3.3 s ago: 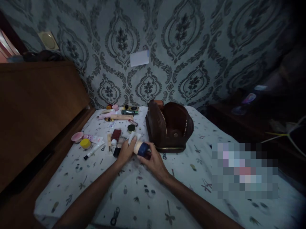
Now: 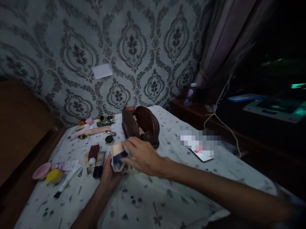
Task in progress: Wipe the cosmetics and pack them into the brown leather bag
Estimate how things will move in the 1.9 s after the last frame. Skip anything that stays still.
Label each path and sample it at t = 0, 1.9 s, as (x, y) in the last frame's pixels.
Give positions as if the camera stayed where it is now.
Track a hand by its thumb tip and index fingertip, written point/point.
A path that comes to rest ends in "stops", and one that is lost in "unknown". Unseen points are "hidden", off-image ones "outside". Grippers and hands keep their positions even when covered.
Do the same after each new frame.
blue jar with cream lid: (119, 154) (141, 134)
white wipe: (116, 165) (121, 159)
left hand: (113, 153)/(119, 149) (121, 155)/(123, 147)
right hand: (122, 154)/(122, 142) (138, 142)/(142, 126)

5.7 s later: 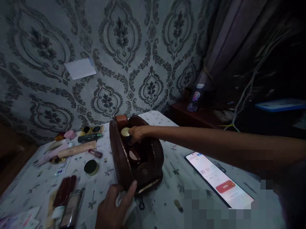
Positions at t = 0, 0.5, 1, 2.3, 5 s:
white wipe: (120, 199) (119, 200) (120, 200) (121, 199) (41, 137)
left hand: (120, 201)/(132, 183) (118, 204)/(133, 182) (118, 202)/(133, 182) (117, 203)/(132, 182) (54, 134)/(56, 135)
right hand: (131, 146)/(132, 143) (126, 149)/(130, 143) (135, 165)/(136, 148) (132, 145)/(136, 141) (93, 215)/(88, 213)

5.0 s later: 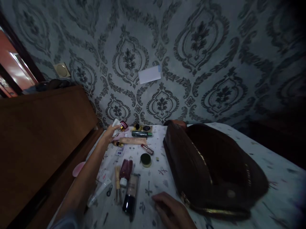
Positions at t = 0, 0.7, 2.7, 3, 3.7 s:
white wipe: (116, 124) (159, 219) (159, 218) (157, 216) (154, 212)
amber jar with gold lid: (123, 126) (172, 224) (170, 225) outside (166, 224)
left hand: (123, 124)/(123, 125) outside/(167, 207) (166, 216)/(163, 199) unknown
right hand: (158, 205)/(151, 200) outside/(160, 201) outside/(161, 216) outside/(164, 227) (211, 146)/(203, 143)

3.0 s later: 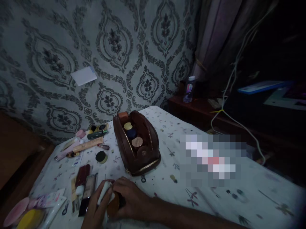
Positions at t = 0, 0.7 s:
right hand: (109, 222)/(113, 201) (133, 126)/(131, 125)

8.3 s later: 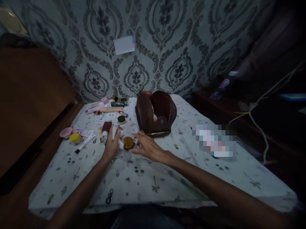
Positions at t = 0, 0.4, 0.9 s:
amber jar with gold lid: (128, 143) (132, 143) (136, 134)
right hand: (130, 149)/(130, 138) (128, 150)/(129, 144) (133, 142)/(135, 129)

